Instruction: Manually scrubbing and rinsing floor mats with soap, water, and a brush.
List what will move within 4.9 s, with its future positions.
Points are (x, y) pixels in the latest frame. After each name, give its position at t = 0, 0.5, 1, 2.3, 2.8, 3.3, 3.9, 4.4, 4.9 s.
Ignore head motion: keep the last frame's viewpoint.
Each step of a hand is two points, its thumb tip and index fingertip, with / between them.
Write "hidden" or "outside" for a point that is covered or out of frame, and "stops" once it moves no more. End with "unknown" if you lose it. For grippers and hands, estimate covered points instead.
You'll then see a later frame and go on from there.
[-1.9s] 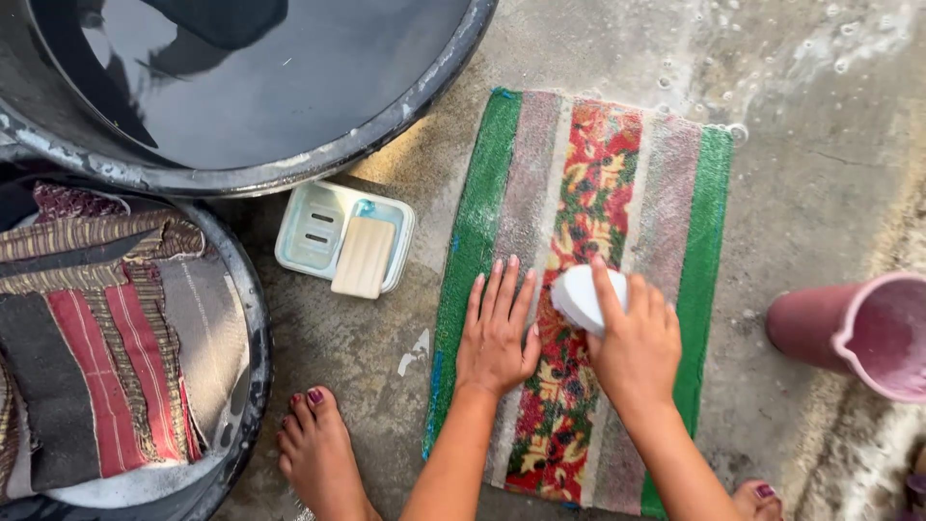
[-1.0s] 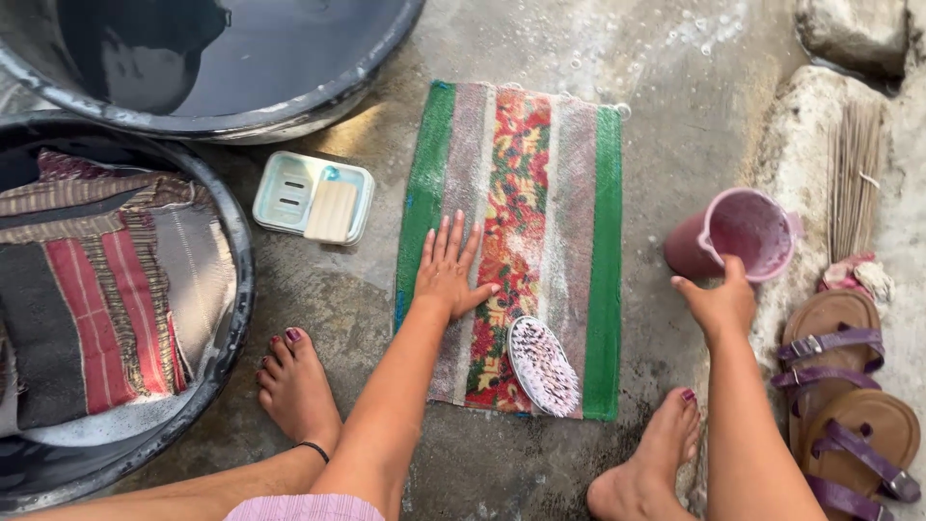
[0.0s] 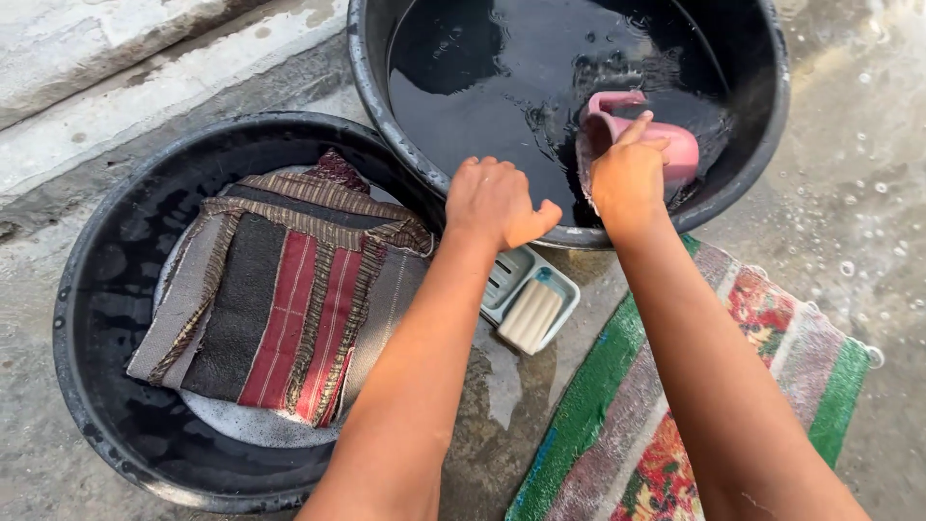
pink plastic water dipper: (637, 149) (605, 130) (877, 330) outside outside outside stops
cream bar of soap: (530, 314) (530, 314) (530, 314) (530, 314) (530, 314) (530, 314) (530, 314) (525, 306) (702, 418)
left hand: (549, 205)/(508, 196) (548, 196)/(514, 195) (574, 217)/(552, 193) (740, 414)/(813, 425) (661, 460)/(677, 400) (653, 435)/(669, 378) (636, 434)/(647, 372) (634, 430)/(646, 366) (636, 429)/(646, 362)
right hand: (619, 167)/(628, 148) (601, 146)/(626, 132) (920, 403)/outside outside outside outside/(815, 501) (635, 355)/(681, 330) (518, 319)/(543, 285) (703, 436)/(721, 404)

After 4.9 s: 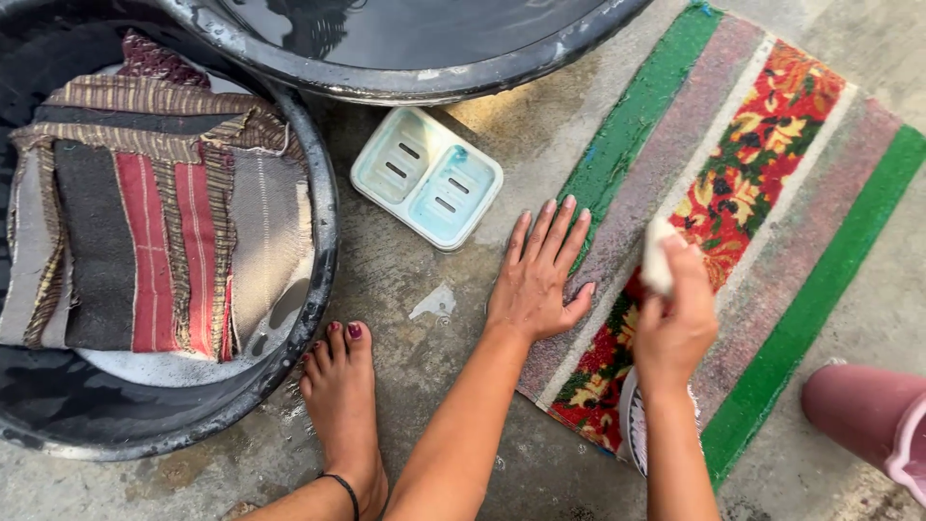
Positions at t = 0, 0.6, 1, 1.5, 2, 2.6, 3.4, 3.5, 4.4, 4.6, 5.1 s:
cream bar of soap: (660, 256) (680, 221) (638, 232) (679, 250) (727, 226) (761, 242) (810, 173) (811, 185) (717, 309) (707, 254) (703, 207)
left hand: (588, 286)/(585, 211) (570, 273)/(586, 207) (592, 275)/(589, 209) (673, 279)/(709, 225) (716, 253)/(751, 218) (747, 261)/(786, 230) (804, 212)/(836, 183) (803, 220)/(837, 204) (714, 330)/(762, 306) (714, 275)/(751, 242) (696, 230)/(752, 203)
right hand: (660, 276)/(674, 236) (629, 215)/(688, 181) (685, 302)/(723, 263) (716, 309)/(778, 285) (716, 318)/(772, 296) (732, 332)/(774, 302) (738, 323)/(781, 294) (738, 323)/(782, 293) (735, 335)/(777, 307) stops

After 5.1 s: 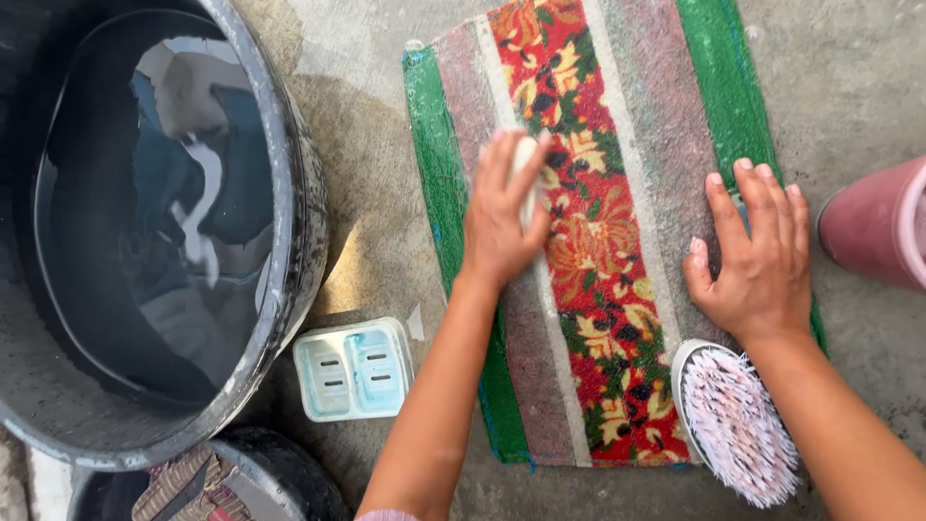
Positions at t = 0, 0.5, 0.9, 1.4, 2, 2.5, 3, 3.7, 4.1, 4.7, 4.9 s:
white oval scrub brush: (735, 421) (735, 421) (735, 421) (735, 421) (735, 421) (704, 376) (659, 236) hidden hidden hidden hidden
cream bar of soap: (525, 174) (490, 244) (451, 222) (468, 221) (563, 317) (557, 305) (557, 305) (551, 294) (568, 263) (596, 352) (606, 344)
left hand: (536, 205)/(546, 139) (507, 267)/(502, 217) (485, 299)/(477, 240) (477, 233)/(462, 173) (578, 345)/(540, 273) (585, 376)/(488, 328) (576, 369)/(478, 320) (549, 354)/(484, 316) (563, 380)/(475, 319) (523, 368)/(472, 318) (530, 359)/(467, 318)
right hand: (697, 244)/(715, 181) (697, 233)/(716, 183) (689, 240)/(709, 187) (683, 237)/(707, 177) (690, 242)/(710, 181) (655, 430)/(688, 330) (680, 292)/(637, 190) (489, 327)/(509, 287) (562, 244)/(574, 191) (582, 392)/(552, 349) (596, 359)/(556, 316)

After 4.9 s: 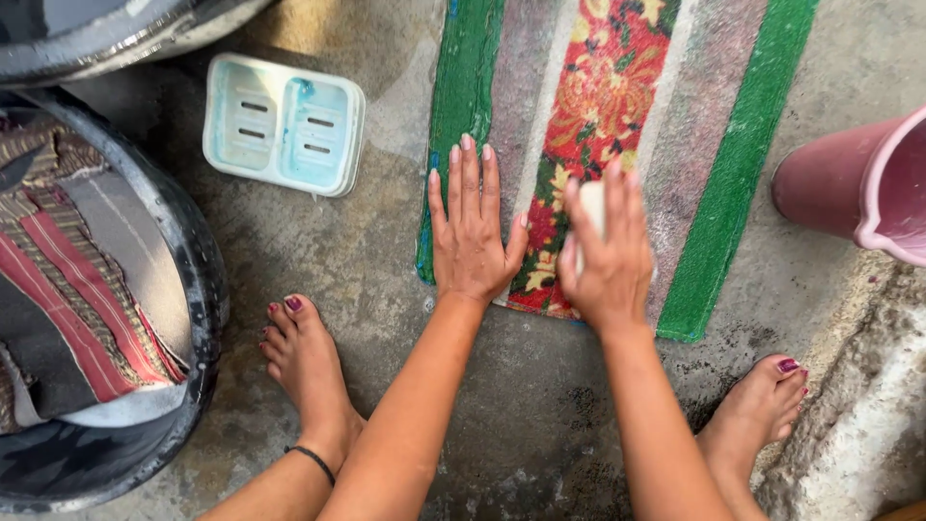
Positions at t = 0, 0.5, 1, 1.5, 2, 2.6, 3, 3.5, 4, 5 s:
white oval scrub brush: hidden hidden outside outside outside outside outside (746, 18) stops
cream bar of soap: (596, 220) (737, 13) (658, 293) (717, 114) (654, 22) outside outside outside outside (526, 319)
left hand: (522, 214)/(483, 147) (522, 213)/(484, 146) (518, 220)/(477, 155) (522, 184)/(494, 113) (536, 191)/(517, 110) (549, 184)/(529, 104) (550, 187)/(522, 109) (552, 186)/(524, 116) (555, 186)/(525, 121) (573, 208)/(541, 125)
right hand: (579, 232)/(577, 174) (724, 33)/outside (622, 274)/(685, 246) (681, 131)/(727, 56) (630, 60)/outside outside outside outside outside (524, 323)/(534, 276)

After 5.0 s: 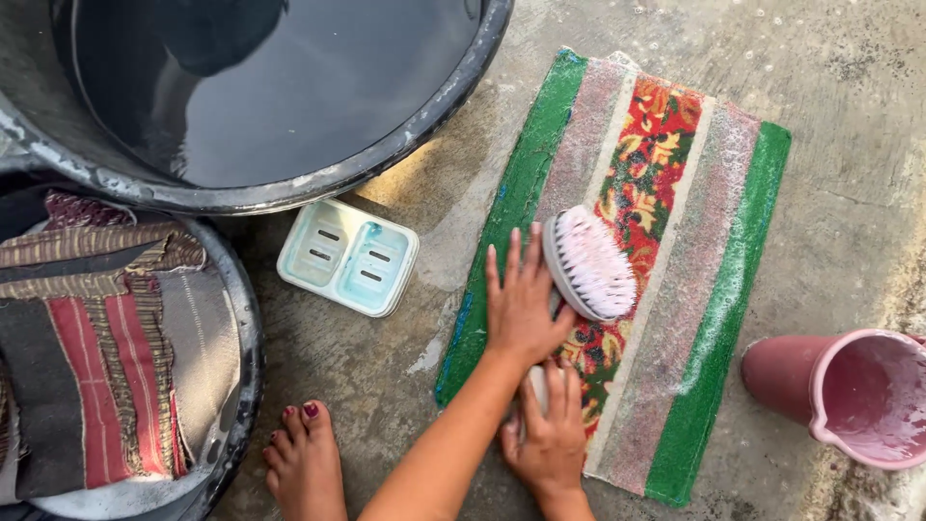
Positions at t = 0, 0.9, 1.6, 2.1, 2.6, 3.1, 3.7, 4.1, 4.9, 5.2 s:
white oval scrub brush: (589, 263) (589, 263) (589, 263) (589, 263) (589, 263) (589, 263) (589, 263) (589, 263) (566, 298) (573, 321)
cream bar of soap: (537, 391) (474, 328) (545, 329) (614, 417) (549, 343) (293, 253) stops
left hand: (578, 302)/(558, 235) (454, 343)/(439, 289) (469, 352)/(467, 300) (469, 351)/(464, 300) (471, 351)/(460, 299) (465, 346)/(456, 297) (461, 358)/(460, 301) (598, 230)/(607, 177) (534, 340)/(508, 272) (516, 354)/(478, 258)
right hand: (527, 402)/(542, 356) (466, 350)/(459, 294) (532, 345)/(546, 295) (595, 417)/(642, 388) (525, 339)/(551, 303) (469, 307)/(477, 259) (492, 306)/(502, 255) (656, 254)/(732, 225) (570, 338)/(564, 267) (544, 334)/(534, 283)

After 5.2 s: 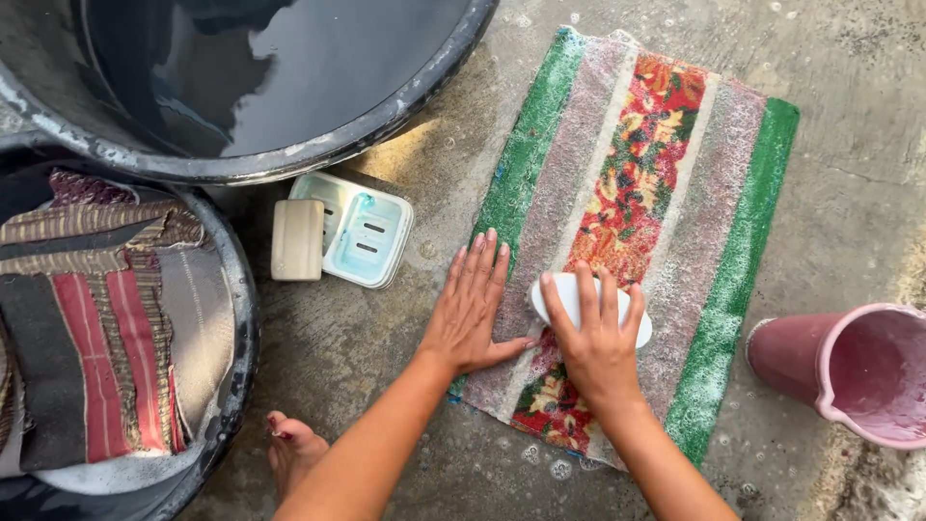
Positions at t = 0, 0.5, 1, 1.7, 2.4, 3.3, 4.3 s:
white oval scrub brush: (590, 308) (620, 212) (650, 98) (590, 97) (546, 135) (614, 271) (736, 67)
left hand: (533, 341)/(496, 244) (508, 281)/(482, 224) (494, 263)/(465, 215) (490, 256)/(464, 208) (485, 255)/(456, 207) (540, 296)/(541, 231) (544, 299)/(552, 241)
right hand: (561, 321)/(552, 269) (596, 216)/(595, 163) (624, 121)/(642, 53) (573, 115)/(568, 52) (537, 134)/(522, 81) (590, 275)/(587, 220) (708, 98)/(737, 29)

